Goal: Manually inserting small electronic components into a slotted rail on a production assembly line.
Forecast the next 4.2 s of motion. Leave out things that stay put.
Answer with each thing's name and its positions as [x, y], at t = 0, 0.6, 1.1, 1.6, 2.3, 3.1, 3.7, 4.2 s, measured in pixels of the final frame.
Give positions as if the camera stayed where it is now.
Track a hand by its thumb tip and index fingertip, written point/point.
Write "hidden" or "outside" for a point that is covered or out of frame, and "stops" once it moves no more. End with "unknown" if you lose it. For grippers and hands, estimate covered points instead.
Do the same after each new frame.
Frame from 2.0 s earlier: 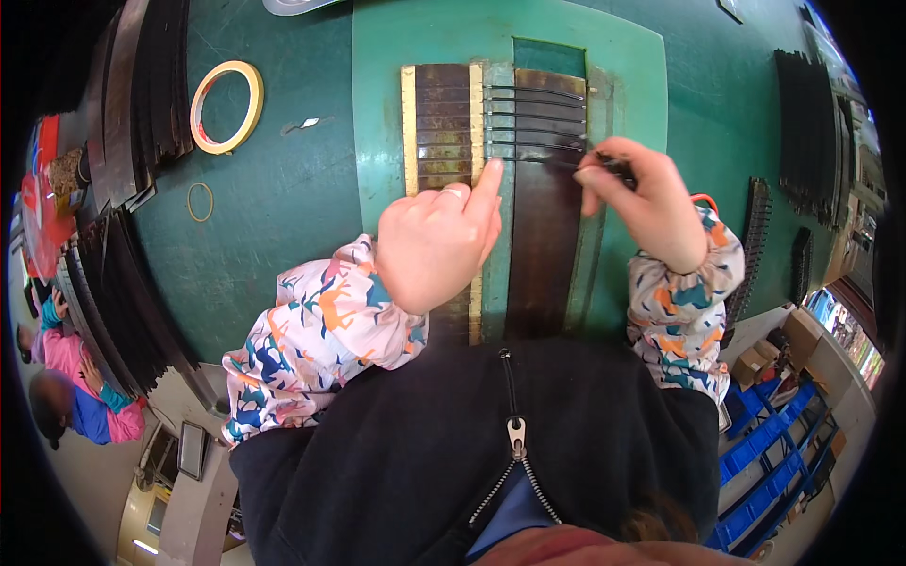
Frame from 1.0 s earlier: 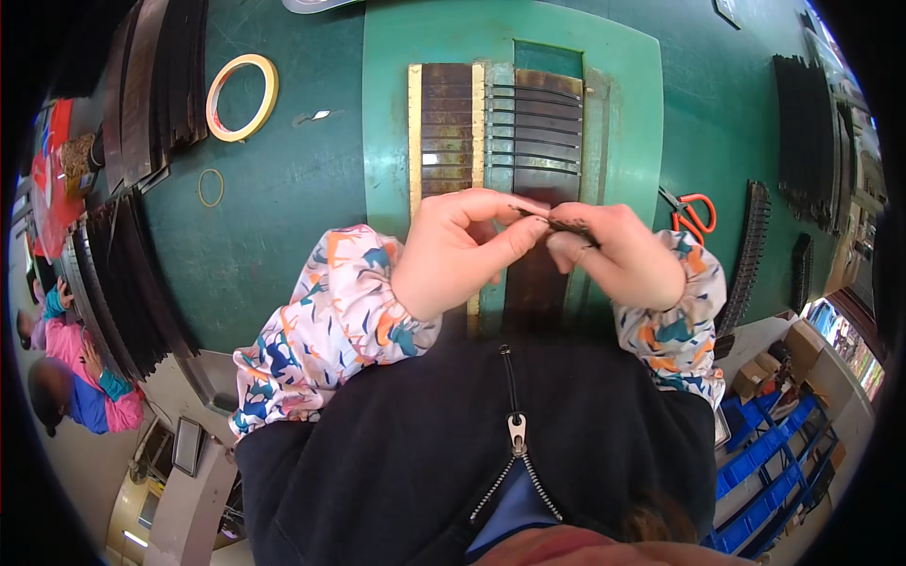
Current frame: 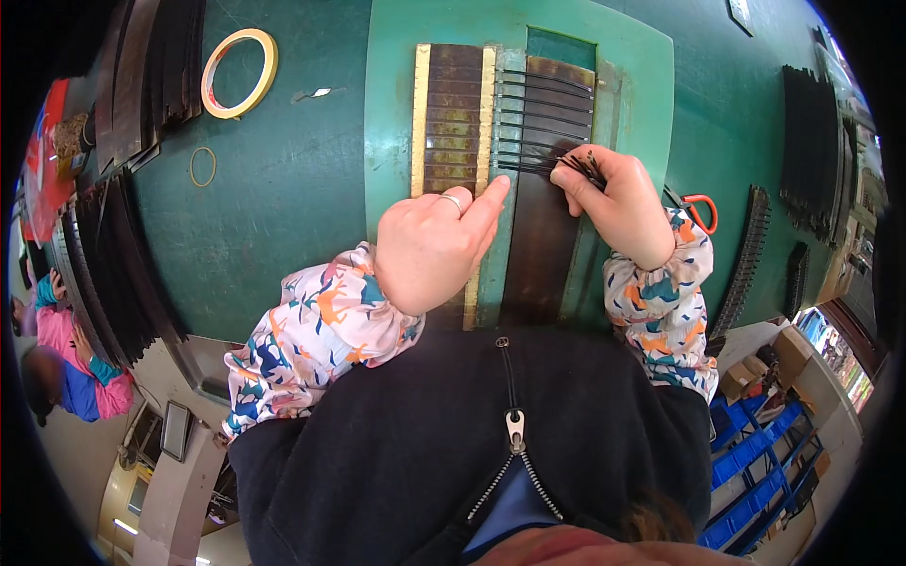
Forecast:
bunch of thin black wired components: [578, 167] [635, 189] [574, 177] [563, 240] [576, 194] [569, 250] [580, 210] [624, 209]
left hand: [488, 212]/[507, 181] [491, 212]/[505, 179] [486, 219]/[502, 186] [515, 241]/[524, 216] [484, 231]/[489, 213] [524, 240]/[526, 224] [483, 241]/[488, 221] [488, 239]/[500, 212]
right hand: [557, 174]/[564, 183] [603, 182]/[608, 198] [557, 187]/[571, 203] [562, 241]/[564, 239] [564, 201]/[572, 201] [561, 246]/[561, 239] [562, 205]/[571, 211] [591, 209]/[597, 210]

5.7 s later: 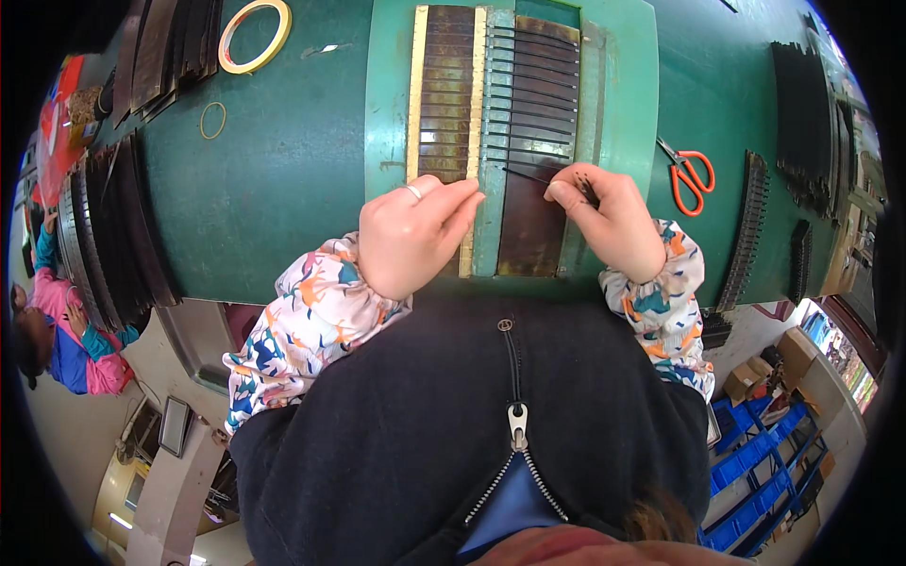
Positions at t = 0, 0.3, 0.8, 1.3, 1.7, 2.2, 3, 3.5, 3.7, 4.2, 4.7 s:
bunch of thin black wired components: [578, 187] [565, 179] [623, 174] [540, 223] [570, 186] [566, 185] [565, 196] [539, 196] [565, 195] [537, 245] [519, 232]
left hand: [476, 202]/[472, 186] [475, 208]/[479, 191] [478, 206]/[495, 176] [514, 227]/[511, 228] [481, 219]/[473, 211] [482, 225]/[482, 210] [478, 221]/[491, 191] [476, 232]/[490, 209] [472, 231]/[491, 204] [510, 256]/[507, 233] [497, 241]/[490, 210]
right hand: [552, 192]/[555, 195] [541, 184]/[546, 188] [585, 188]/[592, 175] [526, 236]/[520, 219] [550, 191]/[551, 195] [548, 188]/[553, 195] [569, 193]/[565, 204] [518, 201]/[530, 212] [547, 209]/[565, 214] [515, 266]/[514, 232] [519, 251]/[522, 247]

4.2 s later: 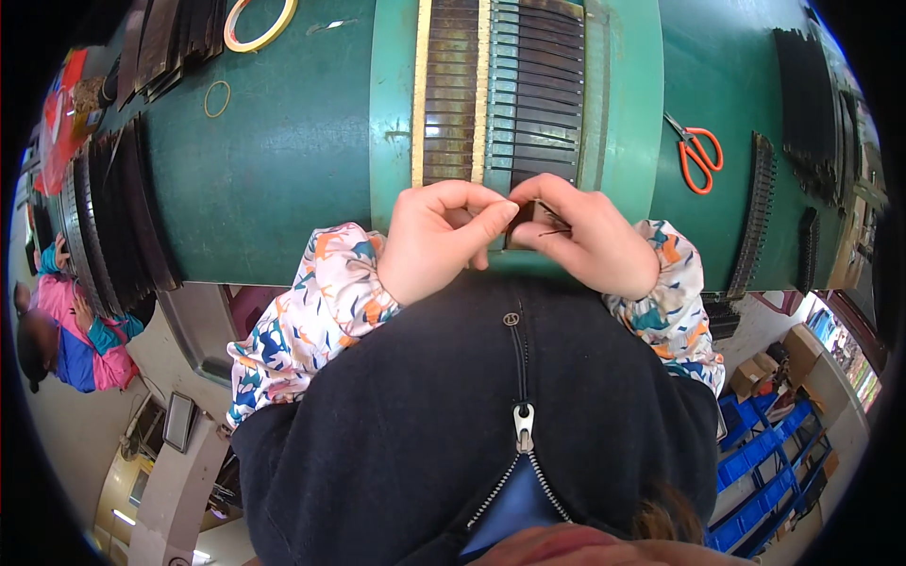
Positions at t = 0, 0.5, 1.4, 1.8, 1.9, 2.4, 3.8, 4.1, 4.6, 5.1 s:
bunch of thin black wired components: [544, 215] [525, 202] [582, 159] [533, 195] [531, 194] hidden hidden hidden hidden hidden
left hand: [516, 226]/[513, 203] [502, 210]/[494, 179] [479, 215]/[497, 184] [477, 226]/[493, 206] [477, 226]/[494, 203] [502, 239]/[514, 207] [517, 259]/[523, 232] [518, 253]/[518, 243] [459, 232]/[459, 219] [475, 241]/[492, 219]
right hand: [521, 238]/[519, 202] [526, 221]/[529, 218] [576, 177]/[577, 179] [539, 202]/[540, 204] [536, 202]/[537, 204] [578, 226]/[585, 201] [586, 216]/[573, 203] [527, 227]/[530, 195] [555, 219]/[565, 222] [546, 216]/[562, 216]

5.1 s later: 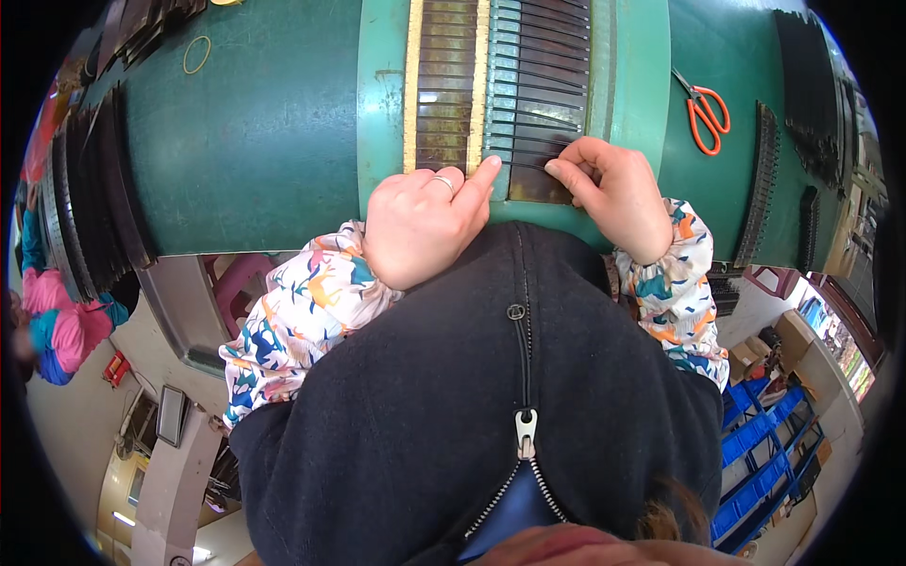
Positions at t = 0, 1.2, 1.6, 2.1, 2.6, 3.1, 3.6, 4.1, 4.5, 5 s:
single thin black wired component: hidden hidden hidden hidden [617, 80] [523, 183] [532, 179] stops
left hand: [475, 195]/[495, 169] [491, 142]/[504, 108] [486, 149]/[502, 117] [483, 146]/[500, 113] [468, 180]/[470, 158] [472, 206]/[483, 190] [470, 210]/[496, 182] [477, 208]/[494, 182] [482, 204]/[506, 176] [427, 232]/[432, 202]
right hand: [554, 170]/[570, 172] [551, 119]/[560, 113] outside outside [614, 79]/[621, 92] [539, 179]/[547, 184] [554, 178]/[560, 189] [557, 179]/[568, 191] [618, 165]/[621, 180] [643, 21]/outside

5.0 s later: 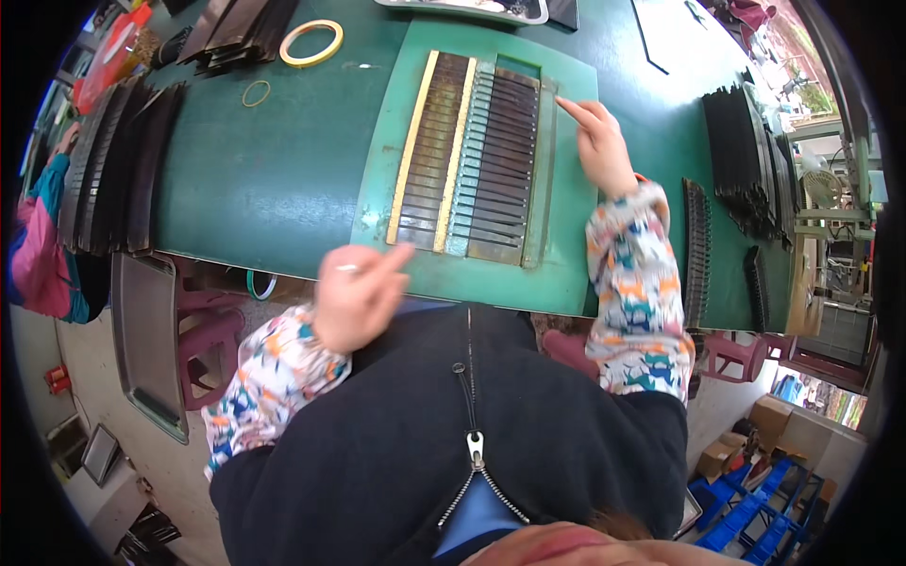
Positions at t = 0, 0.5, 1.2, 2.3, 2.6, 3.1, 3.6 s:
green tape roll: [260, 283] [271, 299] hidden [484, 284] [485, 282] stops
left hand: [401, 279]/[409, 252] [250, 257]/[249, 247] [338, 226]/[356, 218] [482, 345]/[523, 289] [485, 345]/[527, 287] [483, 342]/[523, 285] [492, 340]/[532, 282]
right hand: [579, 124]/[562, 103] [573, 79]/[538, 47] [373, 198]/[371, 196] [509, 81]/[513, 63] [531, 104]/[508, 83] [521, 124]/[498, 103] [517, 135]/[500, 119]

